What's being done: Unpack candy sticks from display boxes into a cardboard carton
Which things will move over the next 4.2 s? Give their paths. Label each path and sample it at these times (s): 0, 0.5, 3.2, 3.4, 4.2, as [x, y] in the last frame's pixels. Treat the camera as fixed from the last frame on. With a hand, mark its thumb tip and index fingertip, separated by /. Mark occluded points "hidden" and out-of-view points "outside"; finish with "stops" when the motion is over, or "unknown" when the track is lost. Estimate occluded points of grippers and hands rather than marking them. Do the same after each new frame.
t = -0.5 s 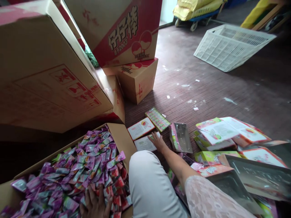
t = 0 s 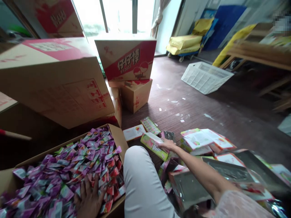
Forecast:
green candy display box: [155, 146] [96, 179] [16, 209] [9, 204] [66, 140]
bunch of green candy sticks: hidden hidden outside [16, 217] [61, 193]
left hand: [100, 189]/[94, 178] outside/[75, 175] [3, 214]/[30, 194] outside/[3, 212] [46, 191]/[43, 180]
right hand: [158, 146]/[161, 138] [99, 193]/[109, 153] outside/[50, 186] outside/[43, 167] [85, 145]/[91, 135]

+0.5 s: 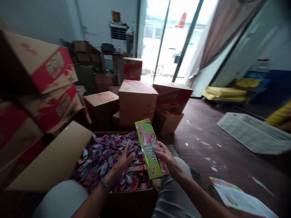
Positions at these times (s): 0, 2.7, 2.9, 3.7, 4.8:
green candy display box: [150, 148] [104, 148] [107, 142] [136, 126] hidden
bunch of green candy sticks: hidden [102, 154] [106, 150] [115, 157] [121, 160]
left hand: [133, 153]/[133, 146] [95, 149]/[103, 148] [87, 151]/[94, 148] [112, 149]/[109, 144] [111, 183]/[118, 171]
right hand: [155, 150]/[155, 142] [112, 163]/[119, 146] [111, 149]/[124, 133] [150, 130]/[148, 128] unknown

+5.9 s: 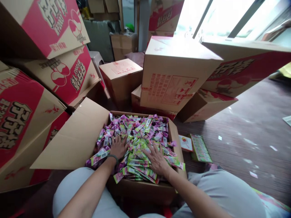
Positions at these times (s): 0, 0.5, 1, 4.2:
red-pink candy display box: [185, 143] [185, 143] [185, 143] [138, 158]
bunch of green candy sticks: [139, 151] [138, 151] [137, 140] [110, 145]
left hand: [127, 144]/[126, 134] [122, 139]/[124, 131] [153, 149]/[150, 137] [125, 161]/[132, 139]
right hand: [149, 165]/[142, 149] [146, 161]/[141, 143] [159, 121]/[158, 116] [138, 167]/[139, 170]

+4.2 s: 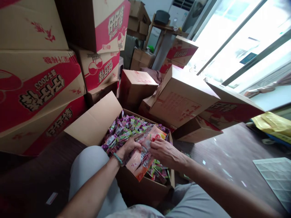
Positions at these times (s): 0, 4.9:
left hand: [141, 149]/[147, 134] [138, 170]/[143, 144]
right hand: [151, 155]/[152, 157] [157, 153]/[162, 151]

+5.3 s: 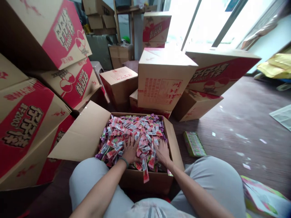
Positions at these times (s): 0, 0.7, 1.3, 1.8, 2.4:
bunch of red-pink candy sticks: [135, 139] [133, 139] [135, 143] [132, 142] [138, 134]
left hand: [140, 162]/[139, 138] [130, 155]/[131, 151] [126, 140]/[125, 133] [118, 134]/[120, 130] [147, 138]/[142, 131]
right hand: [155, 144]/[161, 139] [148, 165]/[147, 155] [133, 152]/[133, 139] [141, 148]/[138, 137] [196, 149]/[206, 145]

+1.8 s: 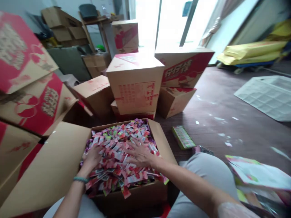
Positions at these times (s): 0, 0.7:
bunch of red-pink candy sticks: [119, 156] [125, 146]
left hand: [101, 153]/[104, 147] [136, 147]/[129, 141]
right hand: [126, 164]/[122, 151] [185, 144]/[193, 137]

